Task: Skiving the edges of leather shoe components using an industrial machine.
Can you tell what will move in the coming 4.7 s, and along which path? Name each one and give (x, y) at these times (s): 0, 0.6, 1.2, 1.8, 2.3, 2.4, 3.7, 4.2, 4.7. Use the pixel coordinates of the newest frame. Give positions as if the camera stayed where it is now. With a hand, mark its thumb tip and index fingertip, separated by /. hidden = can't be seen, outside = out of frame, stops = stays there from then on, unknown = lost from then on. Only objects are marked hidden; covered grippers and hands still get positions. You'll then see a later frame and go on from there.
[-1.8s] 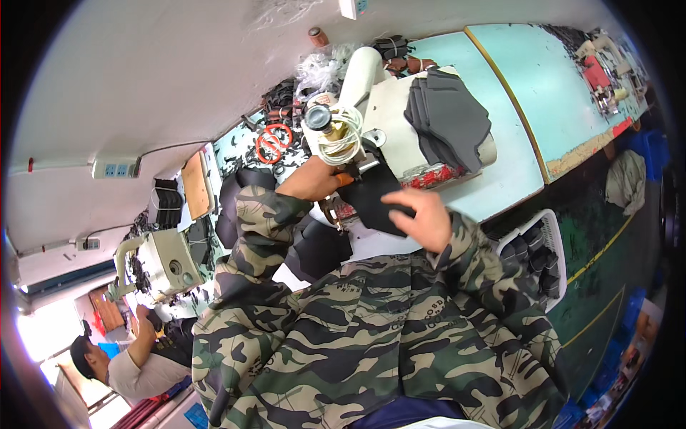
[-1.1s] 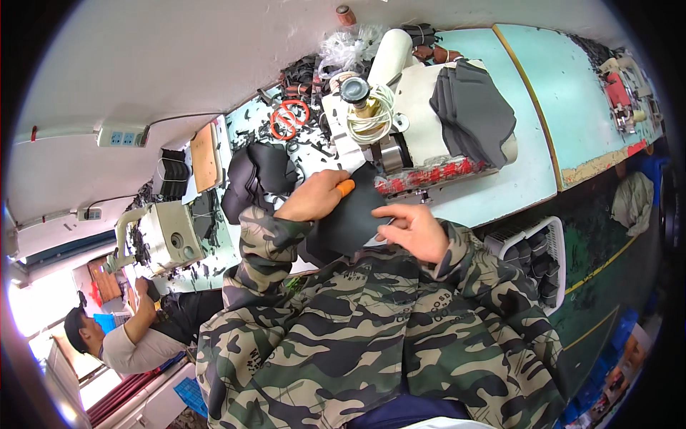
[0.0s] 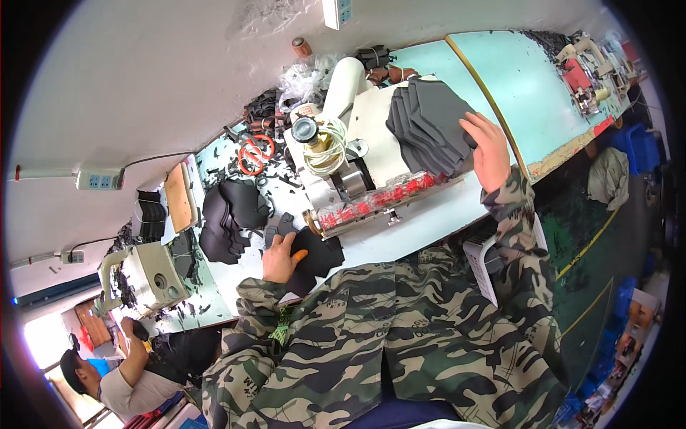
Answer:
black leather shoe piece: (315, 252) (329, 273) (338, 224) (367, 229) (340, 259) (347, 262) (432, 113) stops
black leather shoe piece: hidden hidden (307, 251) hidden hidden hidden (311, 251) (343, 263) (349, 221)
left hand: (304, 254)/(294, 236) (321, 277)/(318, 268) (318, 204)/(313, 204) (338, 222)/(351, 236) (333, 222)/(334, 211) (338, 232)/(340, 222) (301, 238)/(288, 231) (328, 254)/(326, 252) (326, 190)/(324, 189)
right hand: (481, 144)/(465, 121) (449, 125)/(459, 104) (358, 236)/(349, 220) (388, 249)/(376, 235) (360, 256)/(351, 248) (370, 258)/(360, 252) (467, 136)/(449, 113) (370, 265)/(352, 257) (370, 233)/(364, 215)

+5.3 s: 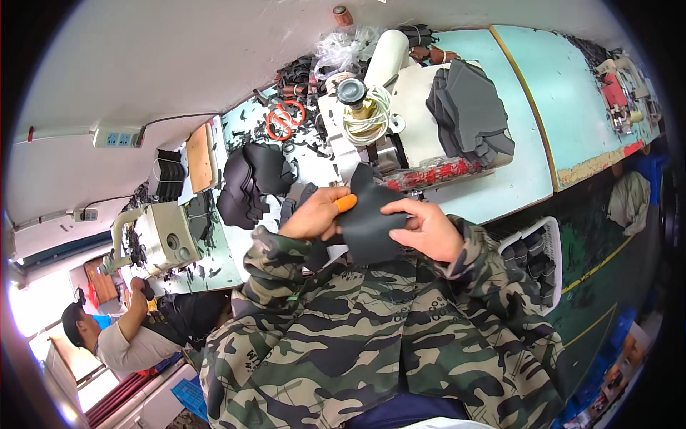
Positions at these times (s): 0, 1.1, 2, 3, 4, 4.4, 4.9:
black leather shoe piece: (371, 219) (483, 105) (480, 101) (480, 101) hidden hidden hidden
black leather shoe piece: hidden (337, 221) (389, 189) (368, 196) (483, 101) stops
black leather shoe piece: hidden hidden (312, 224) hidden (346, 245) (369, 198) (414, 162)
left hand: (352, 198)/(357, 210) (328, 217)/(314, 203) (364, 159)/(368, 147) (363, 160)/(353, 160) (345, 232)/(344, 224) (340, 174)/(338, 183) (372, 188)/(375, 197)
right hand: (393, 235)/(384, 215) (503, 149)/(496, 124) (409, 207)/(403, 191) (390, 210)/(396, 182) (392, 252)/(378, 241) (382, 206)/(378, 187) (431, 168)/(420, 153)

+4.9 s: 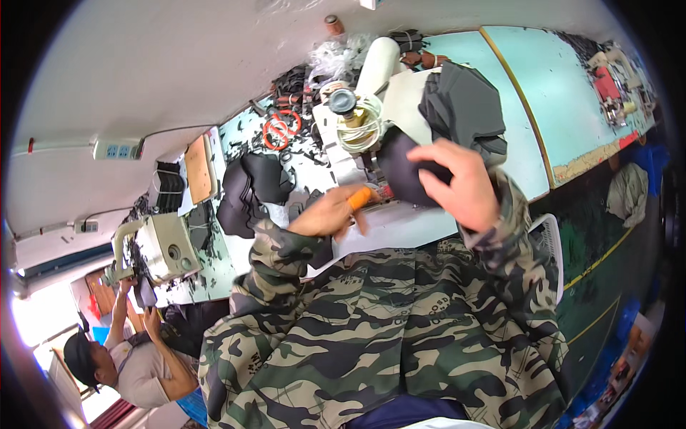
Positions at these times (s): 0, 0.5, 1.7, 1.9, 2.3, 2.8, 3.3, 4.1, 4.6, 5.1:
black leather shoe piece: (409, 167) (342, 216) (474, 101) (474, 101) (474, 101) (474, 101) (474, 101) hidden hidden hidden
black leather shoe piece: hidden hidden (331, 251) (361, 214) (380, 200) (390, 214) (343, 217) (476, 104) stops
black leather shoe piece: hidden hidden hidden (316, 237) (316, 237) hidden hidden (320, 234) (336, 242) (365, 211)
left hand: (369, 194)/(372, 203) (342, 182)/(340, 184) (336, 241)/(337, 234) (339, 196)/(339, 202) (357, 167)/(360, 153) (358, 203)/(366, 216) (340, 189)/(337, 193) (313, 220)/(304, 208) (332, 241)/(329, 234) (341, 190)/(341, 190)
right hand: (427, 173)/(416, 158) (369, 233)/(361, 215) (392, 244)/(378, 236) (385, 216)/(375, 203) (401, 215)/(395, 197) (403, 228)/(393, 210) (367, 233)/(358, 212) (505, 137)/(490, 109) (390, 254)/(376, 245) (380, 215)/(373, 196)

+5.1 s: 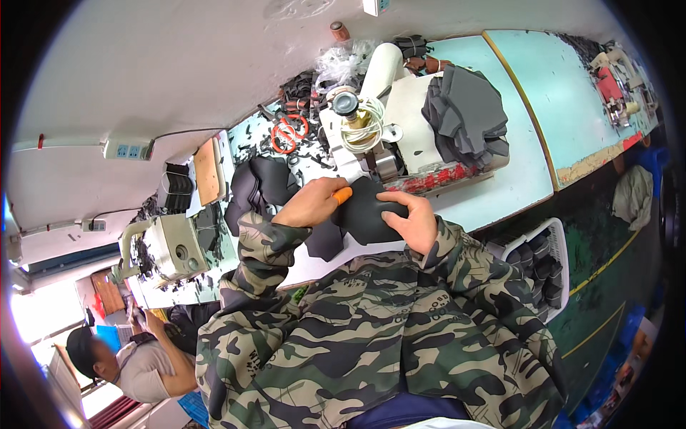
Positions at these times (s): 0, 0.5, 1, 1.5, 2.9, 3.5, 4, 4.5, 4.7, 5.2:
black leather shoe piece: (369, 211) (371, 191) (405, 220) (354, 220) (486, 107) (486, 107) (486, 107) (486, 107) (486, 107) hidden
black leather shoe piece: (324, 238) (324, 238) hidden hidden (372, 215) (404, 169) (355, 230) (397, 191) (440, 131) (482, 106)
left hand: (346, 192)/(347, 192) (338, 174)/(344, 160) (359, 200)/(369, 205) (352, 187)/(349, 188) (349, 200)/(348, 206) (371, 176)/(370, 171) (354, 202)/(351, 207) (368, 176)/(368, 173) (330, 167)/(331, 163) (330, 238)/(325, 228)
right hand: (384, 217)/(378, 199) (378, 197)/(373, 189) (406, 226)/(400, 206) (373, 228)/(366, 216) (389, 222)/(381, 207) (431, 168)/(422, 159) (381, 239)/(372, 222) (411, 201)/(410, 186) (449, 167)/(443, 153) (415, 234)/(401, 222)

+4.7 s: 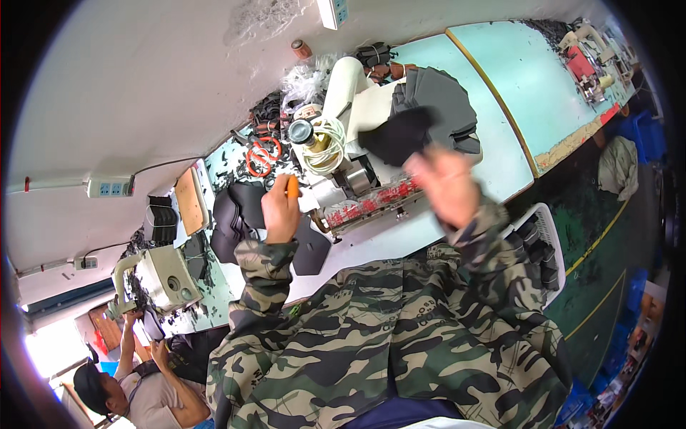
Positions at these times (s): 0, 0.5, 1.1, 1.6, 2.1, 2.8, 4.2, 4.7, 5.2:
black leather shoe piece: (399, 135) (438, 103) (438, 103) (438, 103) (438, 103) (438, 103) hidden hidden hidden
black leather shoe piece: (310, 250) (317, 262) (343, 222) (386, 164) (329, 240) (358, 205) hidden hidden hidden
stack of dark gray leather pieces: (438, 112) (438, 112) (438, 112) (438, 112) (438, 112) (438, 112) (403, 129) (382, 130) (399, 124)
left hand: (298, 186)/(299, 181) (310, 253)/(304, 245) (323, 199)/(322, 204) (346, 205)/(342, 202) (325, 210)/(324, 210) (336, 187)/(336, 181) (381, 125)/(376, 115) (391, 150)/(333, 105) (391, 161)/(362, 117)
right hand: (412, 169)/(405, 156) (389, 239)/(374, 229) (364, 238)/(356, 219) (407, 169)/(394, 157) (355, 240)/(348, 230) (380, 207)/(377, 192) (412, 174)/(409, 123) (412, 139)/(393, 109) (442, 139)/(424, 78)

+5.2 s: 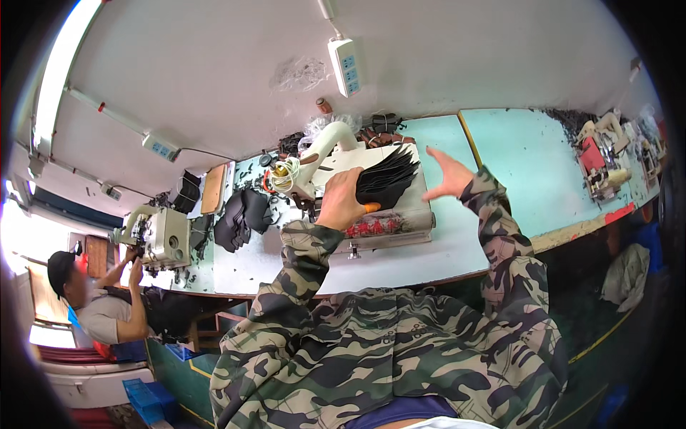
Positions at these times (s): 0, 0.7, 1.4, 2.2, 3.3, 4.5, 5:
stack of dark gray leather pieces: (385, 179) (364, 186) (374, 186) (458, 230) (423, 228) stops
stack of black leather pieces: (242, 218) (242, 218) (242, 218) (241, 220) (236, 221) (232, 255) (272, 279)
left hand: (375, 207)/(362, 167) (349, 213)/(333, 160) (358, 214)/(346, 183) (225, 237)/(215, 243) (252, 228)/(245, 221) (271, 246)/(266, 227) (276, 290)/(293, 267)
right hand: (423, 201)/(425, 148) (376, 211)/(371, 183) (381, 205)/(391, 156) (472, 226)/(484, 217) (253, 223)/(268, 210) (289, 266)/(292, 254) (310, 294)/(318, 272)

